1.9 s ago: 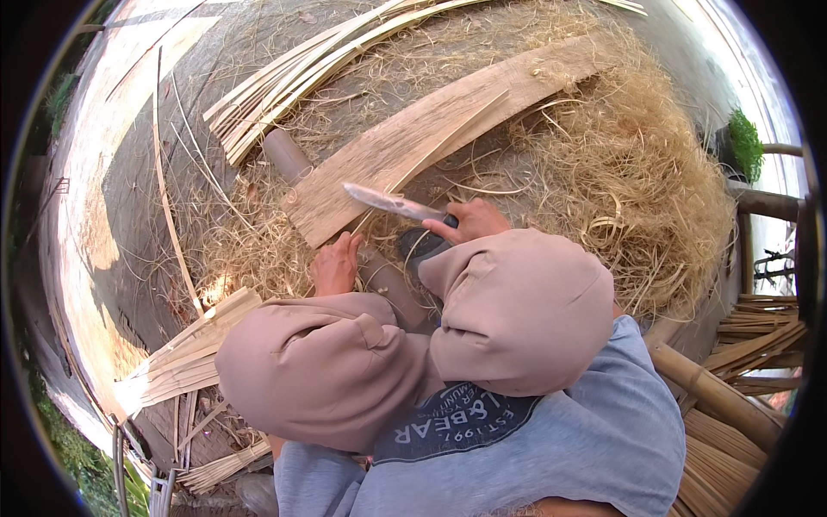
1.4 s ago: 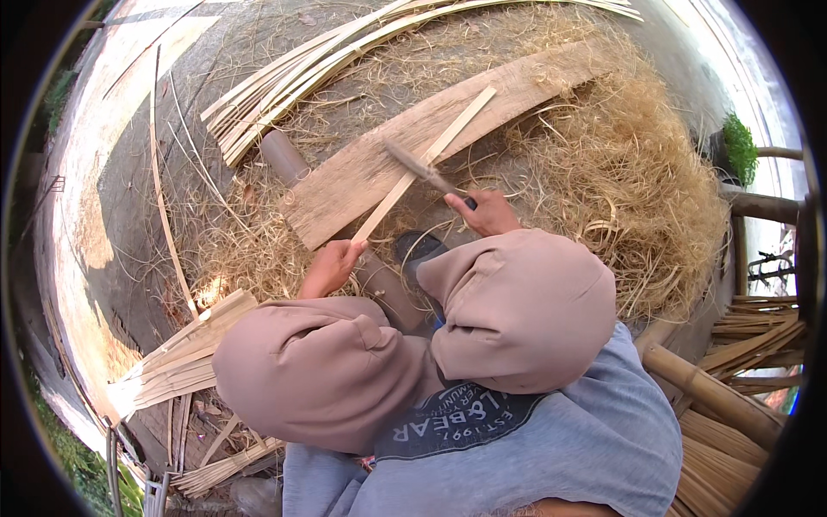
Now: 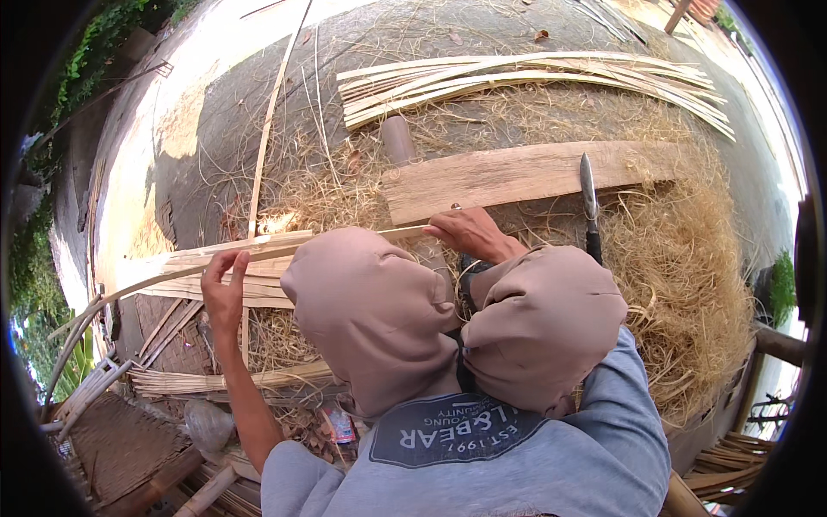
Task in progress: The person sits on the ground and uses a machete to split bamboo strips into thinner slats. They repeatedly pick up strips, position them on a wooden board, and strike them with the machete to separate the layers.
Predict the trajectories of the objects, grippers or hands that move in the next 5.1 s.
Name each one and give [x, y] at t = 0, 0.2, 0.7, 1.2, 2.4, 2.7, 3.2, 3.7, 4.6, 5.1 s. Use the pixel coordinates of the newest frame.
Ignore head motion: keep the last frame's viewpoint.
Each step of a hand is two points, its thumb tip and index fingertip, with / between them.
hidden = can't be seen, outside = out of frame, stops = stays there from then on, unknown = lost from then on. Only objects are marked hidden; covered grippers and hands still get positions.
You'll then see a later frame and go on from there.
single flat bamboo strip: [239, 256] [244, 271] [269, 255] [260, 265] hidden hidden hidden hidden hidden hidden
bundle of flat bamboo strips: [207, 268] [207, 268] [207, 268] [207, 268] [239, 265] [225, 274] [221, 240] [218, 121] [458, 123] [428, 167]
left hand: [251, 258]/[246, 254] [352, 281]/[358, 282] [303, 249]/[303, 244] [286, 263]/[287, 259] [241, 301]/[257, 300] [225, 300]/[242, 293] [236, 256]/[267, 259] [226, 244]/[247, 246] [244, 193]/[269, 177] [225, 205]/[237, 194]
right hand: [425, 236]/[436, 225] [397, 236]/[404, 236] [383, 229]/[388, 238] [402, 223]/[405, 229] [274, 191]/[306, 193] [245, 287]/[272, 256] [302, 239]/[298, 221] [351, 123]/[341, 108] [590, 109]/[567, 89] [633, 177]/[662, 152]

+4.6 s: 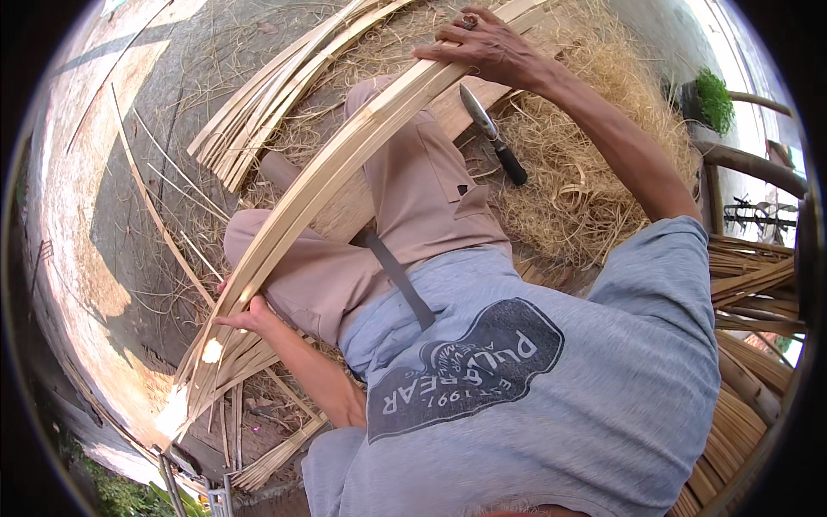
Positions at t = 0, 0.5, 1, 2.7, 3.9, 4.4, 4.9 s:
bundle of flat bamboo strips: [333, 165] [319, 153] [311, 138] [357, 141] [353, 132] [351, 140] [359, 127]
left hand: [206, 316]/[211, 286] [199, 331]/[199, 314] [199, 298]/[206, 288] [247, 250]/[258, 231] [244, 256]/[256, 235] stops
right hand: [451, 57]/[419, 50] [524, 112]/[550, 80] [491, 319]/[499, 297] [672, 11]/[680, 17] [552, 11]/[566, 6] [630, 4]/[633, 11] outside

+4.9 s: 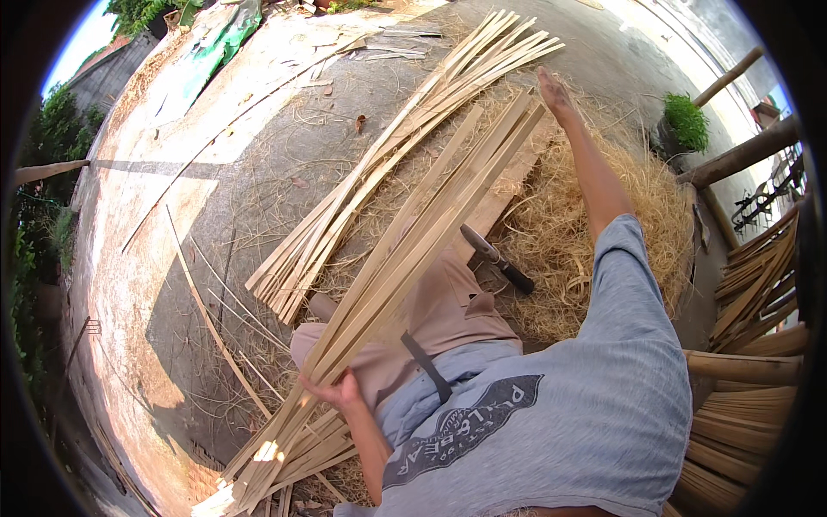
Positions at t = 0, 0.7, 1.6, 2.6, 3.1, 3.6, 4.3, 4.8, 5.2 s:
bundle of flat bamboo strips: [377, 278] [389, 285] [354, 328] [337, 330] [354, 329] [365, 319] [324, 336] [325, 372] [326, 387]
left hand: [298, 376]/[307, 361] [301, 381]/[308, 364] [305, 373]/[310, 357] [348, 396]/[388, 376] [289, 435]/[278, 407] [272, 494]/[246, 446] [310, 416]/[289, 405] [322, 486]/[316, 457] [302, 487]/[295, 476]
right hand: [538, 67]/[538, 72] [527, 94]/[538, 85] [401, 315]/[402, 323] [372, 243]/[359, 257] [474, 183]/[456, 195] [430, 199]/[420, 211] [332, 222]/[335, 199] [321, 350]/[313, 336] [315, 332]/[318, 320]

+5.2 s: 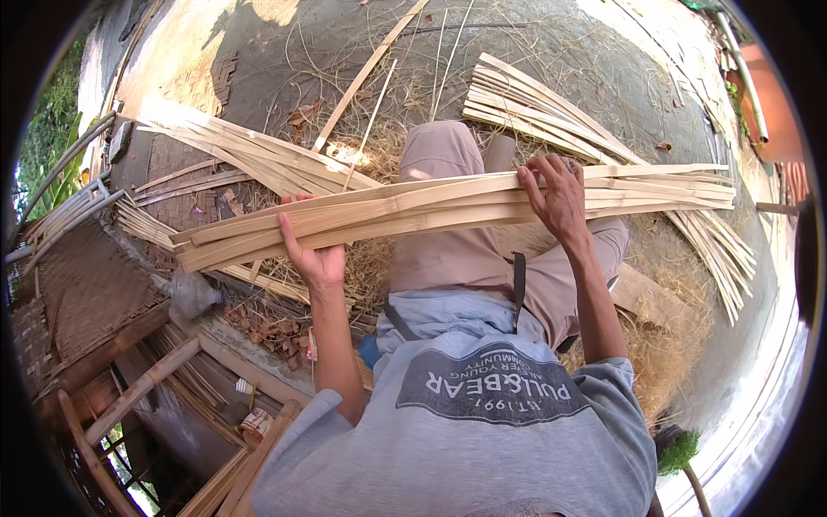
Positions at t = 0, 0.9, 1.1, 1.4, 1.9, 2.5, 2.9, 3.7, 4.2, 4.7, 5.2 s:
bundle of flat bamboo strips: [459, 202] [475, 201] [516, 193] [529, 191] [500, 191] [496, 191] [490, 192] [487, 192] [467, 193] [464, 196] [480, 210]
left hand: [290, 212]/[296, 194] [313, 205]/[318, 195] [309, 205]/[320, 193] [315, 209]/[328, 195] [371, 185]/[379, 171] [383, 187]/[389, 171] [383, 187]/[384, 170] [367, 190]/[384, 174] [213, 217]/[232, 202] [265, 191]/[296, 174] [272, 256]/[277, 254]
right hand: [518, 172]/[526, 169] [597, 205]/[594, 214] [591, 215]/[567, 187] [626, 190]/[614, 156] [650, 204]/[644, 191] [447, 177]/[455, 174] [445, 166]/[440, 170] [403, 246]/[402, 233] [396, 189]/[409, 179] [395, 203]/[399, 171] [428, 238]/[401, 188]

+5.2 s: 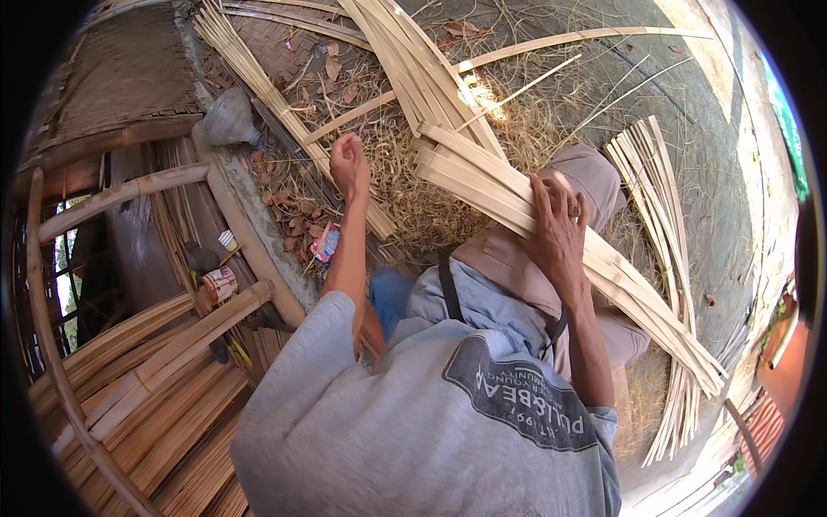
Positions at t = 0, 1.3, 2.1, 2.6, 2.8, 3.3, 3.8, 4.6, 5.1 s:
bundle of flat bamboo strips: [581, 246] [652, 307] [648, 315] [664, 285] [654, 275] [627, 279] [612, 286] stops
thin bamboo tying strip: hidden [617, 260] [619, 314] [583, 305] [602, 260] [588, 284] [606, 249] [606, 268] [607, 265]
left hand: [351, 139]/[354, 139] [585, 260]/[588, 255] [591, 283]/[582, 268] [633, 258]/[622, 240] [628, 261]/[615, 239] [597, 274]/[603, 243] [578, 283]/[600, 261] [587, 294]/[595, 249] [599, 288]/[597, 257]
right hand: [521, 232]/[538, 177] [624, 271]/[621, 241] [626, 310]/[626, 291] [598, 281]/[591, 273] [610, 247]/[596, 246] [567, 308]/[563, 310] [602, 284]/[604, 278] [622, 272]/[621, 271] [614, 268]/[614, 275]

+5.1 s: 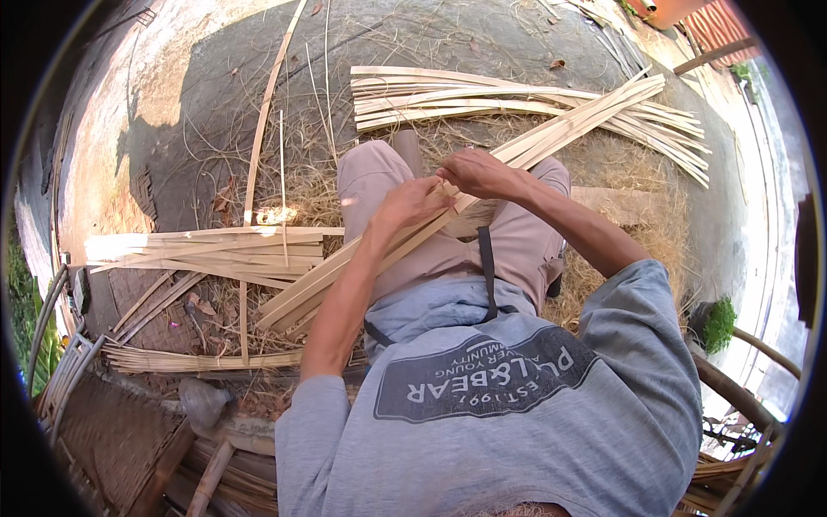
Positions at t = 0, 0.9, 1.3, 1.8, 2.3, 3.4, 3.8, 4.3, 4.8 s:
thin bamboo tying strip: [443, 182] [451, 191] [452, 184] [448, 195] [454, 195] [446, 190] stops
left hand: [457, 200]/[437, 187] [455, 197]/[448, 195] [463, 205]/[440, 195] [455, 222]/[426, 212] [456, 222]/[429, 206] [437, 190]/[444, 174] [443, 197]/[442, 173] [450, 200]/[443, 188] [442, 191]/[439, 188]
right hand: [447, 177]/[457, 177] [453, 189]/[461, 195] [464, 177]/[465, 172] [451, 191]/[463, 192] [458, 178]/[465, 184] [446, 199]/[451, 185] [450, 193]/[456, 190] [458, 190]/[451, 190] [446, 195]/[456, 192]

